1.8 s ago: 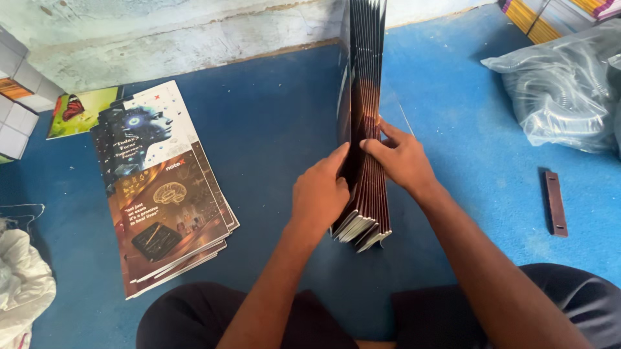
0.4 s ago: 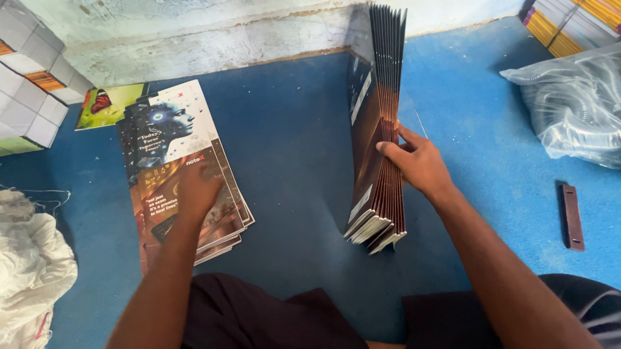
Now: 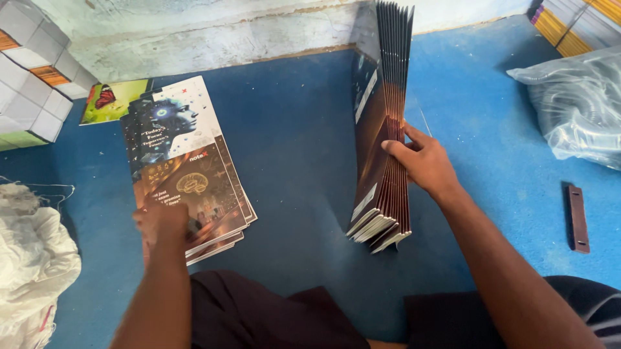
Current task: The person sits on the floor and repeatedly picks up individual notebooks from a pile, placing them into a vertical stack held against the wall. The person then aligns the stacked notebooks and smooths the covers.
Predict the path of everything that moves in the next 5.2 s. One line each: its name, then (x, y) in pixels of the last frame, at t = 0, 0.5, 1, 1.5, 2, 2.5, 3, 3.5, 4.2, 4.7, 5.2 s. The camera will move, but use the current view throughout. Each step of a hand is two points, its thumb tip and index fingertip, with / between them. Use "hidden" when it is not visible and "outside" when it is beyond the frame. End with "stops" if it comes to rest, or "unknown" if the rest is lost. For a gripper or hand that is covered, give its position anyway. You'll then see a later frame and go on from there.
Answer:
notebook with face and brain cover: (184, 163) (184, 165) (189, 154) (211, 126) (296, 116) (348, 124) (370, 130) (368, 131) hidden hidden hidden
left hand: (181, 209)/(146, 200) (173, 232)/(140, 234) (188, 207)/(166, 197) (208, 180)/(191, 154) (274, 184)/(263, 150) (333, 188)/(329, 150) (365, 183)/(369, 159) (356, 181)/(373, 167) (233, 168)/(227, 157) (193, 217)/(158, 196) (182, 229)/(160, 222)

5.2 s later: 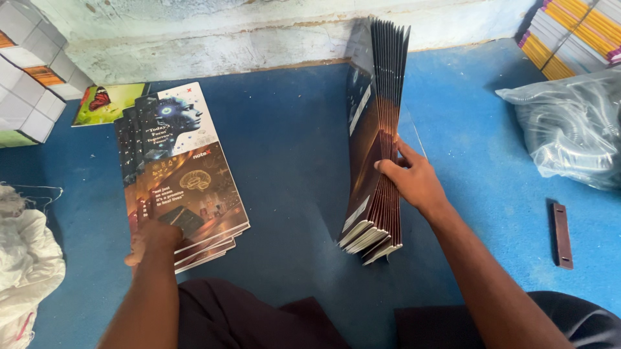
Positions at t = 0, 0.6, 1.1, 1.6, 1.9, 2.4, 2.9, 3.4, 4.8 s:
notebook with face and brain cover: (185, 165) (189, 162) (193, 149) (227, 132) (284, 133) (346, 142) (366, 143) hidden hidden
left hand: (175, 236)/(153, 229) (194, 242)/(153, 212) (184, 219)/(170, 197) (212, 192)/(199, 152) (255, 195)/(247, 154) (324, 212)/(324, 169) (357, 226)/(365, 181) (343, 227)/(351, 196) (182, 243)/(142, 223)

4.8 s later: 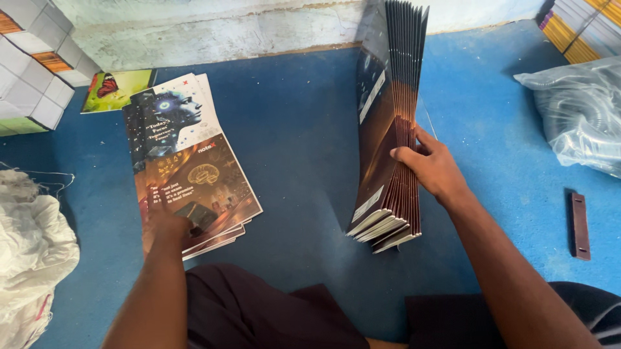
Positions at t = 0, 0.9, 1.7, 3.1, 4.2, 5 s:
notebook with face and brain cover: (190, 157) (195, 134) (317, 124) (371, 131) hidden hidden
left hand: (192, 228)/(152, 208) (188, 188)/(170, 160) (280, 182)/(279, 145) (355, 174)/(373, 165) (181, 211)/(154, 201) (198, 222)/(163, 200)
right hand: (397, 151)/(400, 128) (395, 149)/(396, 126) (394, 149)/(396, 127) (382, 152)/(395, 122) (389, 150)/(393, 125) (391, 151)/(394, 127)

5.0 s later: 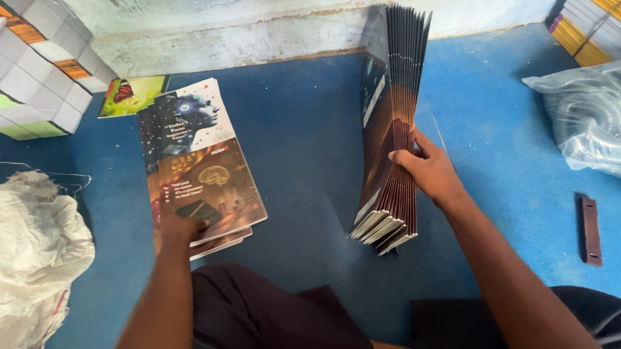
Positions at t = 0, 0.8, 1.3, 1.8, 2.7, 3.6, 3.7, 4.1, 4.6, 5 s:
notebook with face and brain cover: (202, 158) (234, 131) (301, 129) (346, 134) (376, 133) hidden hidden hidden hidden hidden
notebook with face and brain cover: hidden (193, 163) (193, 163) (193, 163) (193, 163) (193, 163) (193, 163) (192, 163) (198, 158) (205, 140)
left hand: (206, 223)/(172, 202) (233, 173)/(215, 148) (294, 174)/(288, 134) (329, 187)/(326, 145) (373, 166)/(383, 165) (195, 187)/(186, 174) (191, 200)/(184, 185) (198, 230)/(157, 227) (188, 217)/(166, 218) (195, 189)/(176, 165)

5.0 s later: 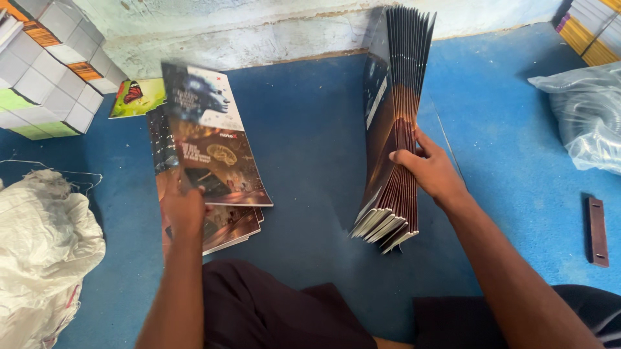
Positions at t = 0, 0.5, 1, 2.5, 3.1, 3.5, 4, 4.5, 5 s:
notebook with face and brain cover: (211, 141) (261, 116) (344, 128) hidden hidden hidden hidden hidden hidden
notebook with face and brain cover: hidden (200, 167) (200, 167) (200, 167) (200, 167) (202, 165) (203, 163) (214, 135) (283, 115)
left hand: (200, 188)/(183, 164) (238, 171)/(226, 137) (312, 184)/(311, 150) (257, 166)/(255, 160) (198, 224)/(173, 222) (192, 227)/(169, 226) (201, 228)/(174, 223) (202, 186)/(181, 160) (263, 168)/(250, 135)

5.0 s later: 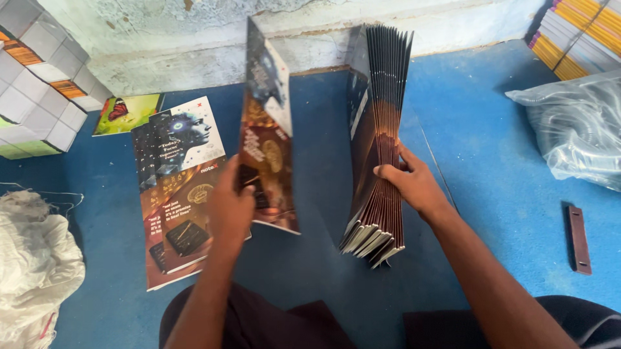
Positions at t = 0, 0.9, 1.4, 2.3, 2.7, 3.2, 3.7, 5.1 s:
notebook with face and brain cover: (267, 138) (365, 143) (364, 143) hidden hidden hidden hidden hidden
notebook with face and brain cover: (192, 178) (192, 178) (192, 178) (192, 178) (192, 178) (192, 176) (197, 166) (336, 146)
left hand: (251, 187)/(237, 155) (366, 182)/(368, 164) (347, 176)/(366, 181) (190, 212)/(182, 210) (197, 249)/(161, 246) (200, 247)/(157, 252) (191, 228)/(178, 225) (320, 201)/(323, 167)

